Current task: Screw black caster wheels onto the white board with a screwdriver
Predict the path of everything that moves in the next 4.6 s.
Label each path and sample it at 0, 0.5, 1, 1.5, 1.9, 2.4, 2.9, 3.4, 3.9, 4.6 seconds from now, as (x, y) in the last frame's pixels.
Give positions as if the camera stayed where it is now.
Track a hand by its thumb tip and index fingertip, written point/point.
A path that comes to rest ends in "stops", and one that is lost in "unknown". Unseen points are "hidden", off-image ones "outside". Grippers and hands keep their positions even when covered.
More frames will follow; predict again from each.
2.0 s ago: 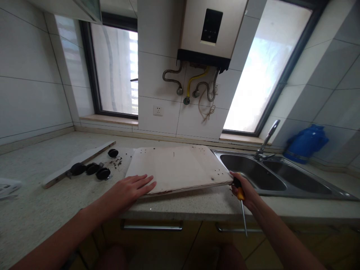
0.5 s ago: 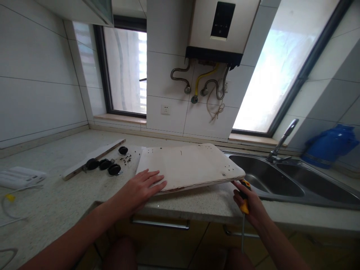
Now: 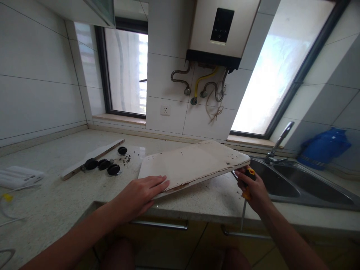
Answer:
white rectangular board: (190, 165) (193, 166) (196, 166) (206, 161) (211, 160) (211, 158) (200, 158) (192, 160) (192, 162) (194, 176)
yellow and black screwdriver: (246, 194) (246, 189) (250, 180) (247, 168) (246, 167) (241, 160) (237, 156) (232, 151) (229, 150) (239, 182)
left hand: (146, 197)/(170, 184) (148, 202)/(174, 184) (154, 203)/(180, 183) (169, 184)/(187, 171) (182, 180)/(191, 174) (191, 171)/(197, 169) (188, 166)/(195, 165) (185, 161)/(192, 160) (194, 165)/(196, 167) (177, 161)/(174, 151)
right hand: (240, 165)/(238, 168) (242, 163)/(240, 164) (248, 153)/(244, 154) (245, 143)/(241, 144) (243, 143)/(240, 144) (239, 139)/(236, 140) (233, 135)/(231, 137) (227, 132)/(227, 133) (222, 130)/(223, 130) (235, 156)/(231, 158)

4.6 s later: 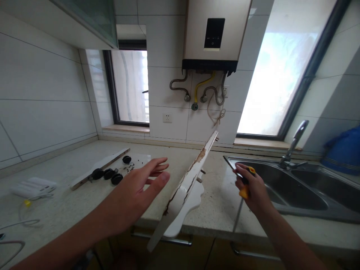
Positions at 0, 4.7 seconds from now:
white rectangular board: (186, 187) (196, 185)
yellow and black screwdriver: (244, 192) (223, 195)
white scalloped wooden strip: (102, 166) (216, 169)
left hand: (166, 172)/(168, 161) (189, 190)/(196, 167)
right hand: (237, 162)/(234, 165) (226, 161)/(222, 168)

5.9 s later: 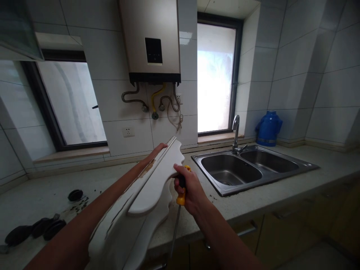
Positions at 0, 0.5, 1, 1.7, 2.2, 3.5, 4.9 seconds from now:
white rectangular board: (132, 197) (125, 201) (130, 209) (156, 185) (159, 194) (144, 193) (142, 191)
yellow and black screwdriver: (181, 200) (179, 198) (172, 193) (186, 234) outside (118, 191) (123, 190)
white scalloped wooden strip: (157, 177) (153, 179) (152, 172) (171, 192) (184, 221) (155, 222) (158, 219)
left hand: (169, 145)/(169, 149) (168, 144)/(169, 142) (141, 200)/(147, 168) (131, 238)/(142, 196) (135, 235)/(155, 219) (114, 236)/(112, 228) (116, 232)/(113, 227)
right hand: (175, 163)/(172, 169) (174, 161)/(171, 168) (171, 158)/(167, 166) (183, 185)/(186, 202) (183, 212)/(182, 232) (124, 157)/(135, 170) (121, 158)/(130, 171)

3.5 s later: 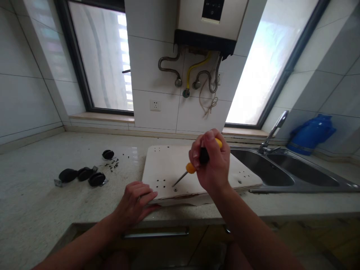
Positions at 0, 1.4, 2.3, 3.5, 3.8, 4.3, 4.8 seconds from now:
yellow and black screwdriver: (192, 167) (186, 166) (233, 190) (201, 163) (204, 164) (185, 154) (180, 141)
right hand: (207, 129)/(206, 147) (188, 130)/(192, 147) (233, 162)/(235, 186) (195, 138)/(204, 159) (193, 147)/(196, 163) (183, 163)/(182, 155) (186, 134)/(184, 135)

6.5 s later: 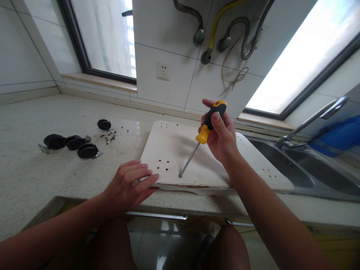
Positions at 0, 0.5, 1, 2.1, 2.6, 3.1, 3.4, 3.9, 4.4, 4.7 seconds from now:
yellow and black screwdriver: (203, 135) (202, 135) (199, 135) (187, 155) (187, 149) (193, 154) (195, 152) (192, 152) (190, 151) (193, 153)
right hand: (212, 111)/(205, 102) (211, 115)/(210, 100) (216, 114)/(213, 92) (202, 119)/(198, 115) (201, 128)/(172, 106) (185, 125)/(194, 123) (185, 129)/(182, 113) (180, 129)/(185, 121) (183, 135)/(178, 116) (185, 132)/(176, 111)

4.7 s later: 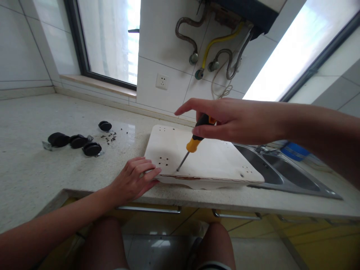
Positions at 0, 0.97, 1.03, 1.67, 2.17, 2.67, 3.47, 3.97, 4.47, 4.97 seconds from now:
yellow and black screwdriver: (192, 146) (191, 143) (191, 144) (190, 145) (189, 146) (258, 142) (268, 158) stops
right hand: (189, 131)/(180, 117) (187, 130)/(184, 128) (190, 131)/(182, 128) (181, 140)/(193, 130) (189, 144)/(189, 139) (258, 133)/(261, 136) (268, 154)/(269, 151) (272, 139)/(271, 144) (275, 145)/(269, 144) (275, 143)/(262, 140)

